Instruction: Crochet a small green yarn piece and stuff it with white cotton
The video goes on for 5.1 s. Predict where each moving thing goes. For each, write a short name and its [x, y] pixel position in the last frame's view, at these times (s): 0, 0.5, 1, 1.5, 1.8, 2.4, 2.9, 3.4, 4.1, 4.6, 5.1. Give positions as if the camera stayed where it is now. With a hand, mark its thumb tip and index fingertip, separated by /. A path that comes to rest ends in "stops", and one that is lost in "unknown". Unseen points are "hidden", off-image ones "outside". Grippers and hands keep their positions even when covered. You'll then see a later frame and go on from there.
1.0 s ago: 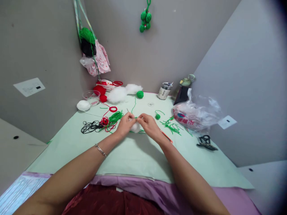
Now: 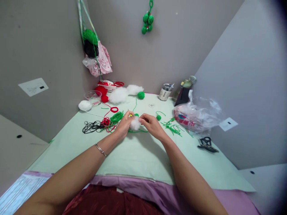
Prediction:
small green crocheted piece: [136, 115] [140, 116] [138, 117] [139, 117] [136, 117] [136, 117] [135, 115] [139, 116] [137, 117] [139, 122] hidden
small white cotton wad: [135, 124] [138, 126] [135, 124] [139, 124] [134, 125] [135, 125] [136, 123] [138, 123] [136, 124] [140, 117] [136, 118]
left hand: [139, 117]/[134, 116] [143, 118]/[137, 117] [139, 114]/[136, 117] [141, 118]/[137, 119] [136, 114]/[135, 113] [138, 117]/[134, 117] [138, 116]/[133, 117] [141, 116]/[136, 118] [139, 116]/[137, 117] [143, 118]/[139, 118] [139, 115]/[140, 115]
right hand: [139, 120]/[140, 123] [141, 119]/[144, 123] [140, 121]/[142, 123] [141, 118]/[142, 123] [137, 124]/[139, 126] [137, 122]/[139, 126] [142, 116]/[143, 119] [141, 120]/[143, 123] [139, 122]/[142, 124] [142, 118]/[146, 122] [137, 122]/[141, 124]

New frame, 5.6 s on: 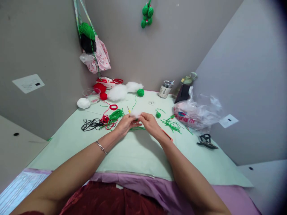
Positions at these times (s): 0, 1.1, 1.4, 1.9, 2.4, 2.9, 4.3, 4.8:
small white cotton wad: [135, 114] [137, 118] [135, 117] [136, 123] [134, 121] [133, 121] [138, 118] [138, 119]
left hand: [139, 112]/[140, 113] [138, 117]/[134, 114] [136, 119]/[133, 113] [138, 114]/[136, 114] [134, 115]/[132, 111] [136, 113]/[132, 111] [138, 113]/[137, 112] [140, 116]/[138, 114]
right hand: [138, 117]/[139, 122] [140, 121]/[140, 122] [138, 116]/[141, 122] [140, 118]/[142, 121] [136, 118]/[137, 122] [143, 111]/[144, 114] [140, 114]/[141, 119] [140, 117]/[141, 120]

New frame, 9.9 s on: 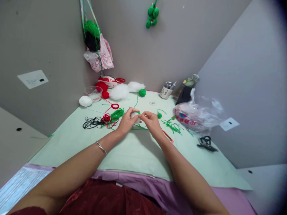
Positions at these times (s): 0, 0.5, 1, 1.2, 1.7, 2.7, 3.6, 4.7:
left hand: [141, 116]/[139, 112] [139, 116]/[136, 114] [139, 111]/[140, 113] [141, 115]/[139, 112] [139, 112]/[136, 112] [141, 116]/[139, 112] [137, 111]/[137, 112] [139, 112]/[135, 113]

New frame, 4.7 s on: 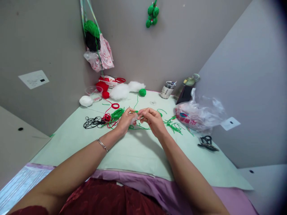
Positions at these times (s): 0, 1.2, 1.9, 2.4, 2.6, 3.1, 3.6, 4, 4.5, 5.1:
small white cotton wad: [134, 120] [135, 121] [139, 121] [137, 118] [138, 120] [135, 121] [139, 117] [138, 118] [137, 119] [135, 119]
right hand: [142, 112]/[143, 117] [138, 120]/[138, 123] [140, 117]/[142, 121] [139, 118]/[141, 120] [140, 118]/[143, 121] [136, 121]/[138, 123] [141, 116]/[142, 119] [137, 120]/[138, 124] [141, 114]/[143, 115] [136, 117]/[139, 121]

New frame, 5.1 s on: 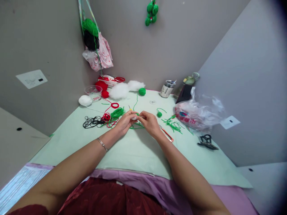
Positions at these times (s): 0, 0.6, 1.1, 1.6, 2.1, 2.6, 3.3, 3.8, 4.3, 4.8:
left hand: [137, 111]/[139, 110] [142, 115]/[140, 116] [140, 115]/[136, 113] [141, 117]/[135, 115] [139, 116]/[138, 113] [137, 110]/[139, 111] [141, 116]/[141, 112] unknown

